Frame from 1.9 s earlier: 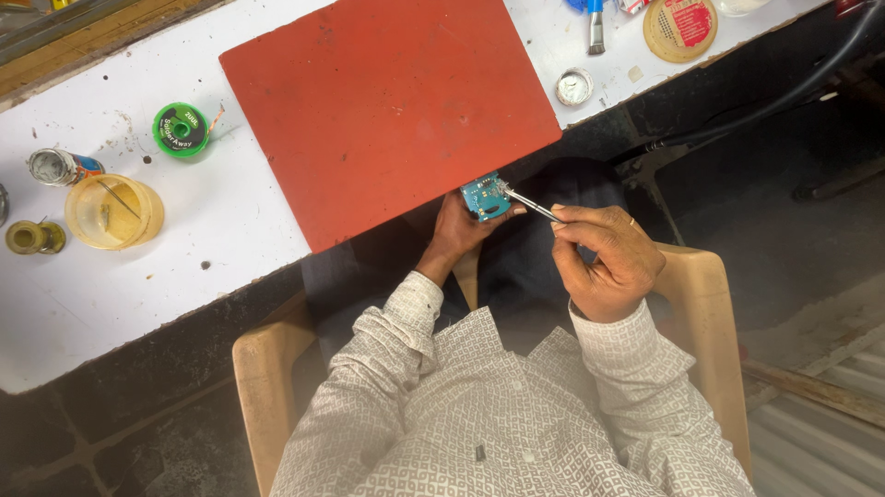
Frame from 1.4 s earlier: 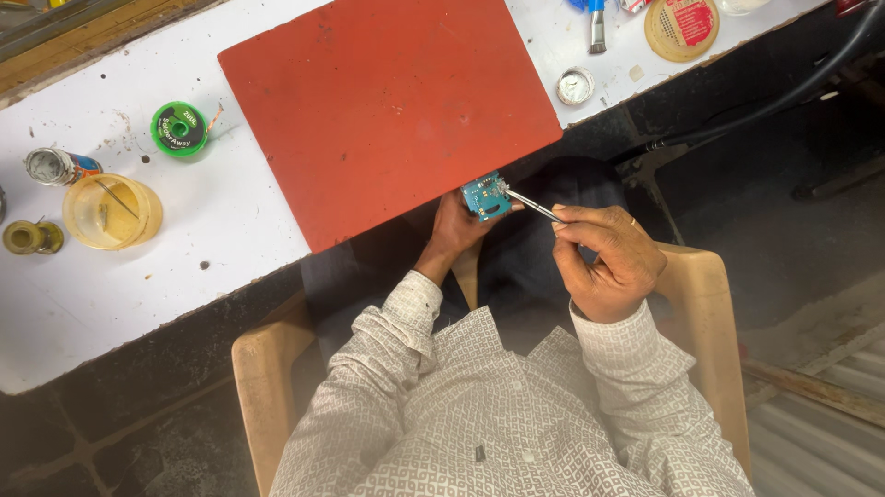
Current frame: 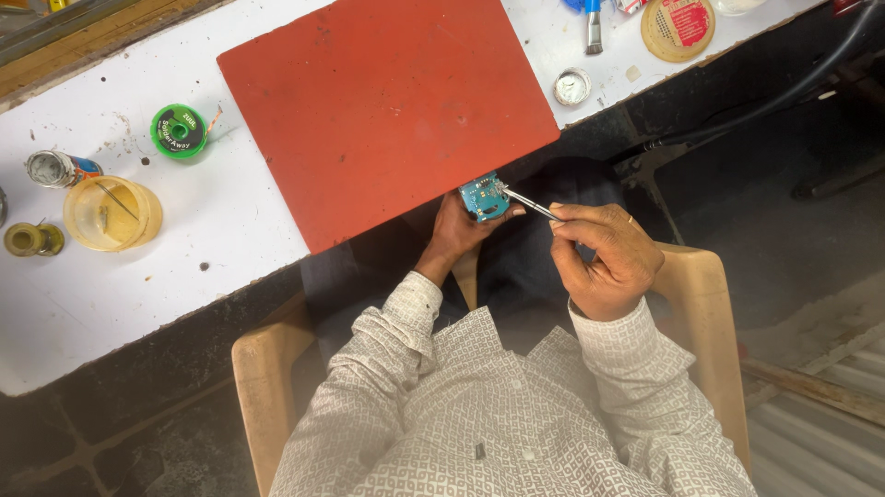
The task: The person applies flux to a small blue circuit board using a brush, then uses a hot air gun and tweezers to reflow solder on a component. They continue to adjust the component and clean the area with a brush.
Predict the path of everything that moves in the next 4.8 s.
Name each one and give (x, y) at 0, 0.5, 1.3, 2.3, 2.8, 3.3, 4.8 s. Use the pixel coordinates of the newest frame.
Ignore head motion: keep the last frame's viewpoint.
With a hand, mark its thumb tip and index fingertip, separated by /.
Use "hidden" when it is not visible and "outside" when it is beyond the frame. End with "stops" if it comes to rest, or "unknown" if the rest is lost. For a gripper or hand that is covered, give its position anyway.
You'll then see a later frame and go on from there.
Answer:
left hand: (522, 214)/(501, 195) (517, 207)/(497, 182) (517, 211)/(495, 188) (478, 223)/(461, 211) stops

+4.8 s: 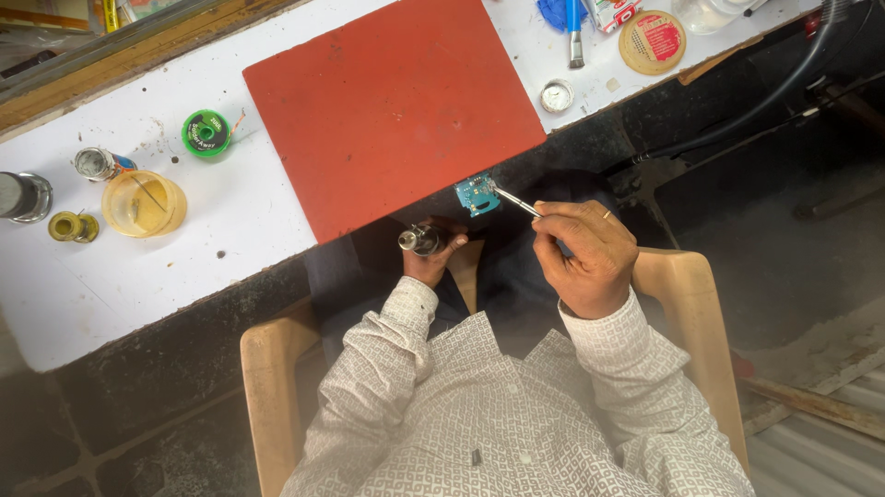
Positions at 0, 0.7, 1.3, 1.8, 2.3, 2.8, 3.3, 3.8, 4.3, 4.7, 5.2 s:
curved metal tweezers: (524, 207) (524, 206) (524, 206) (524, 207) (524, 207) (525, 207) (524, 205) (555, 190) (533, 198) stops
right hand: (543, 219)/(542, 222) (542, 219)/(541, 222) (542, 216)/(541, 222) (543, 219)/(542, 222) (542, 219)/(541, 223) (543, 220)/(542, 224) (542, 216)/(541, 219) (571, 208)/(570, 188) (546, 208)/(548, 195) stops

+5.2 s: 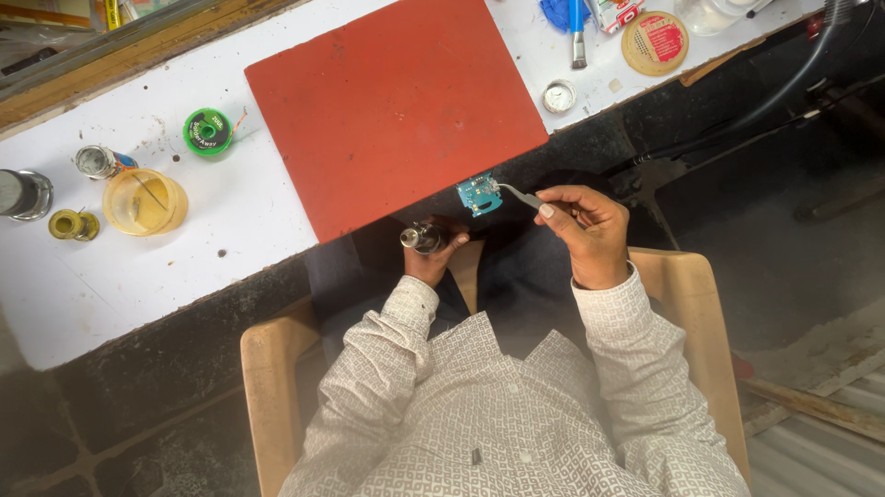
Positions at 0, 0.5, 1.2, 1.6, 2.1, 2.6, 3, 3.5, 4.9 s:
right hand: (543, 209)/(543, 195) (539, 209)/(540, 195) (542, 203)/(538, 193) (544, 199)/(546, 186) (543, 196)/(575, 188) (542, 196)/(585, 191) stops

